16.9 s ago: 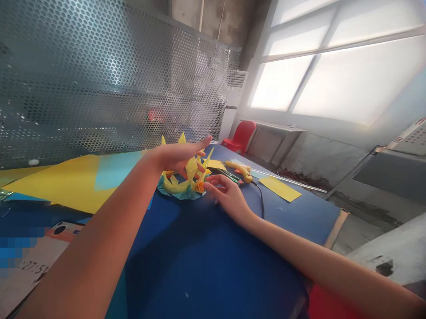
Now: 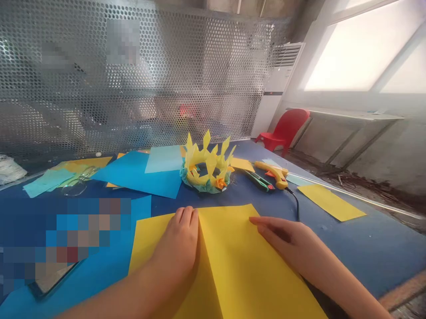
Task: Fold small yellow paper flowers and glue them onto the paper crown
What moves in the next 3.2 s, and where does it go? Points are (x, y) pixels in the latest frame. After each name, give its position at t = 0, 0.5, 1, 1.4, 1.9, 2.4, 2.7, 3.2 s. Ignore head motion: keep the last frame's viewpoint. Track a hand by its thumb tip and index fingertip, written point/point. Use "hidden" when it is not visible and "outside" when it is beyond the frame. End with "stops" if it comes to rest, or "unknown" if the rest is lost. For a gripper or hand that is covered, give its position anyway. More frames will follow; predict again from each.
large yellow paper sheet: (210, 266) (211, 266) (210, 267) (211, 268) (213, 268) (217, 265) stops
left hand: (183, 228)/(198, 214) (188, 243)/(203, 223) (201, 308)/(199, 219) outside/(199, 216) (195, 299)/(201, 223) (214, 266)/(206, 226) (208, 266)/(206, 227) (205, 279)/(212, 242)
right hand: (257, 227)/(249, 225) (260, 231)/(251, 228) (262, 232)/(252, 229) (263, 232)/(252, 229) (266, 236)/(256, 233) (267, 231)/(262, 220) (271, 246)/(262, 239) (274, 246)/(265, 241)

